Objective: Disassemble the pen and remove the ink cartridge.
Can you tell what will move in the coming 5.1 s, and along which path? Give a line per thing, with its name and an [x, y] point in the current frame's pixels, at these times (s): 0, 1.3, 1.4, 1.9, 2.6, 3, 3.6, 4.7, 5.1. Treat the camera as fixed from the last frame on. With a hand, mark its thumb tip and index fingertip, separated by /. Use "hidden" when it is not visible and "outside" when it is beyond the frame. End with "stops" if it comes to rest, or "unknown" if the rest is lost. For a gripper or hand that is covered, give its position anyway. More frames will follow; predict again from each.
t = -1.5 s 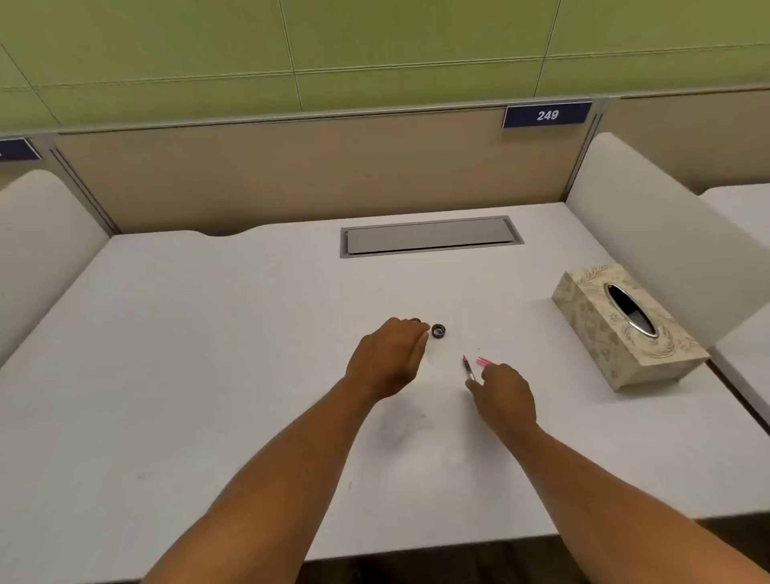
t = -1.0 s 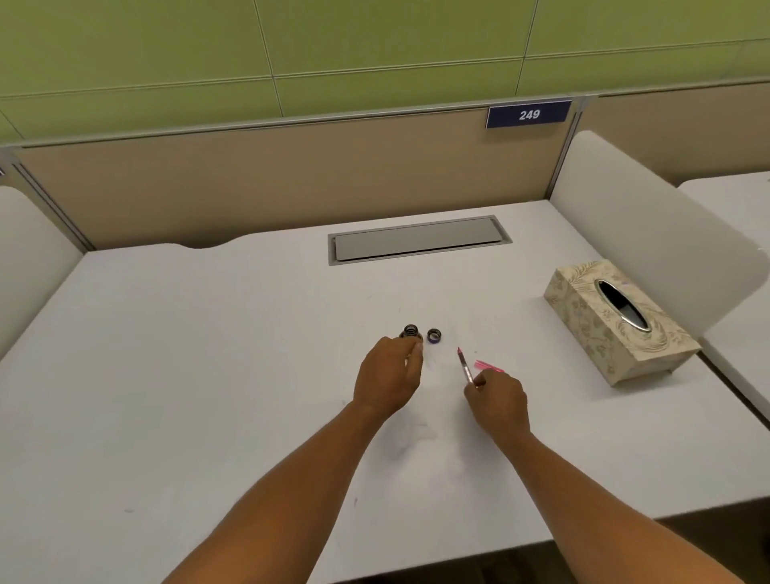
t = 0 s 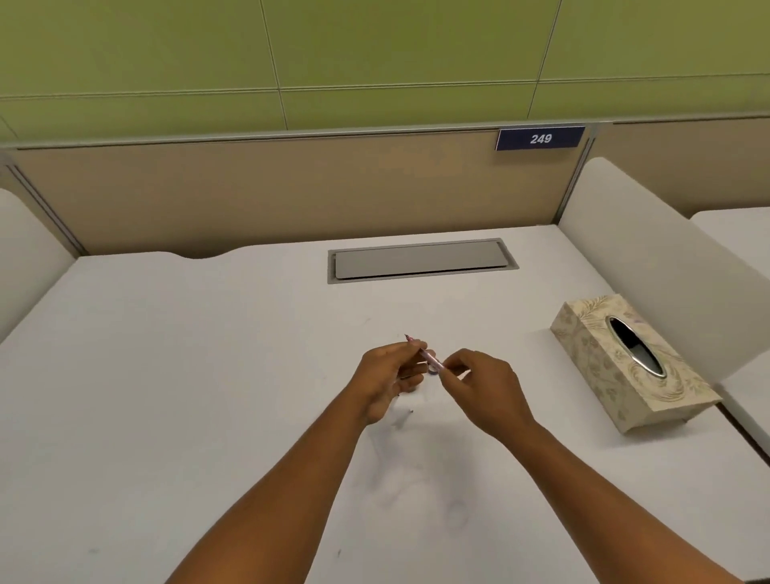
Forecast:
pen nib section with red-tipped ink cartridge: [415, 344] [410, 365] [409, 365] [405, 365] [408, 361] [407, 362] [405, 362] stops
silver pen barrel: [436, 361] [439, 373] [437, 372] [430, 375] [436, 373] [434, 374] [432, 373] [443, 378] [452, 399]
left hand: [418, 344]/[429, 351] [414, 362]/[422, 366] [413, 361]/[421, 366] [409, 361]/[417, 366] [412, 356]/[420, 361] [410, 358]/[418, 362] [408, 358]/[416, 364] [394, 353]/[399, 361] [390, 357]/[395, 362]
right hand: [444, 370]/[442, 373] [450, 358]/[447, 382] [450, 360]/[445, 389] [445, 376]/[440, 391] [446, 366]/[439, 381] [444, 367]/[438, 387] [442, 365]/[442, 379] [454, 388]/[454, 381] [467, 409]/[460, 410]

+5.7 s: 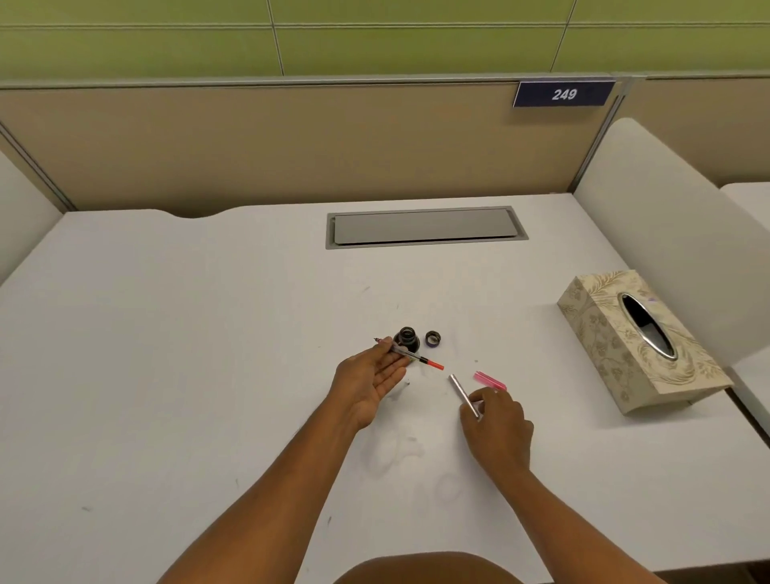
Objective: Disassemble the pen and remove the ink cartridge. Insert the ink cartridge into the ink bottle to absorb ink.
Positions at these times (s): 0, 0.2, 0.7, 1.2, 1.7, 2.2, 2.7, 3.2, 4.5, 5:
pen nib section with red-tipped ink cartridge: [410, 354] [408, 355] [411, 357] [412, 344] [441, 320] [411, 309] [411, 313] [409, 313] [410, 319] [410, 321]
left hand: [393, 341]/[399, 348] [391, 343]/[398, 349] [392, 345]/[400, 350] [396, 336]/[402, 342] [368, 324]/[387, 341] [376, 291]/[385, 299] [393, 309]/[401, 310] [399, 319]/[412, 315] [404, 329]/[418, 319] [404, 327]/[416, 321]
right hand: [470, 405]/[470, 401] [469, 407]/[470, 402] [466, 400]/[476, 393] [436, 364]/[436, 361] [462, 304]/[459, 310] [419, 290]/[418, 294] [415, 293]/[415, 296] [411, 293]/[409, 294] [419, 302]/[415, 295] [416, 306]/[411, 298]

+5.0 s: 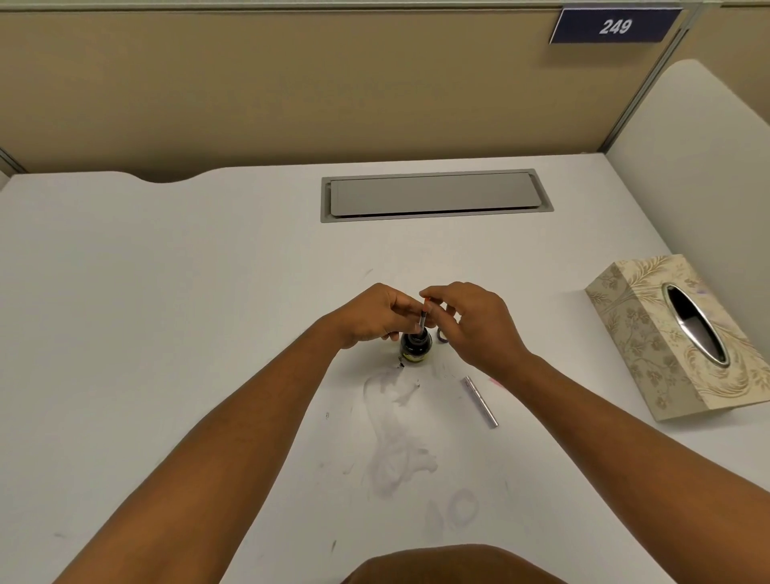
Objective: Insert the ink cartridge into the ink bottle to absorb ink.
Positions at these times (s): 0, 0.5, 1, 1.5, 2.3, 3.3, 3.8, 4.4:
right hand: [431, 305]/[425, 295] [436, 305]/[428, 295] [434, 303]/[430, 297] [433, 300]/[432, 294] [433, 304]/[436, 306] [433, 304]/[439, 307] [431, 302]/[439, 308] [434, 305]/[433, 294]

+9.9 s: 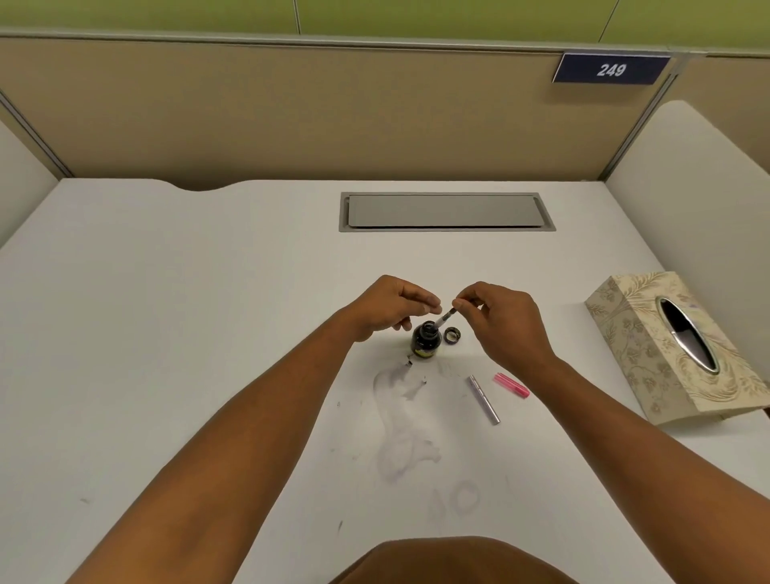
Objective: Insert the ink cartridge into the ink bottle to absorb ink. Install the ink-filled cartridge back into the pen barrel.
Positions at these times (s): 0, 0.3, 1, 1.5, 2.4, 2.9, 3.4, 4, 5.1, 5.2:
pen nib section with red-tipped ink cartridge: [445, 318] [452, 319] [463, 319] [459, 329] [468, 335] [493, 319] [484, 333] [464, 343] [450, 327] [449, 326]
silver pen barrel: [484, 400] [484, 400] [484, 400] [484, 400] [484, 400] [484, 400] [484, 400] [481, 398] [516, 355] [514, 355]
left hand: [423, 309]/[434, 305] [411, 309]/[426, 306] [391, 311]/[406, 303] [398, 319]/[409, 313] [412, 337]/[421, 331] [468, 329]/[479, 330] [481, 326]/[485, 332] [457, 336]/[465, 340] [445, 323]/[453, 330] [443, 321]/[451, 329]
right hand: [459, 300]/[458, 303] [472, 305]/[470, 310] [500, 310]/[493, 312] [484, 331]/[479, 325] [503, 342]/[499, 337] [528, 342]/[528, 338] [527, 358]/[517, 351] [489, 407]/[491, 404] [524, 367]/[525, 362] [521, 368]/[523, 362]

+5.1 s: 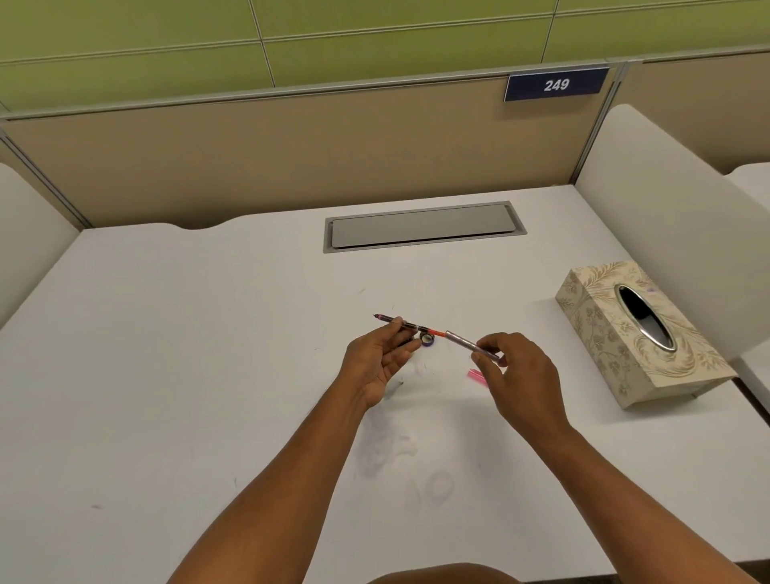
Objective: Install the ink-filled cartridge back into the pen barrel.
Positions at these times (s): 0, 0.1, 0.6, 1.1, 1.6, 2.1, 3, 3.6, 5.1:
silver pen barrel: [472, 346] [470, 346] [462, 347] [451, 351] [444, 349] [440, 346] [438, 350] [441, 347] [446, 360]
left hand: [404, 321]/[412, 328] [402, 320]/[410, 327] [410, 327]/[418, 334] [416, 327]/[425, 335] [403, 325]/[415, 332] [410, 329]/[420, 336] [414, 327]/[424, 336] [420, 324]/[431, 334] [419, 331]/[427, 339]
right hand: [479, 356]/[478, 351] [477, 358]/[478, 352] [470, 358]/[472, 352] [457, 359]/[456, 356] [447, 354]/[446, 354] [454, 339]/[460, 352] [448, 359]/[454, 369] [454, 351]/[453, 370] [446, 366]/[453, 373]

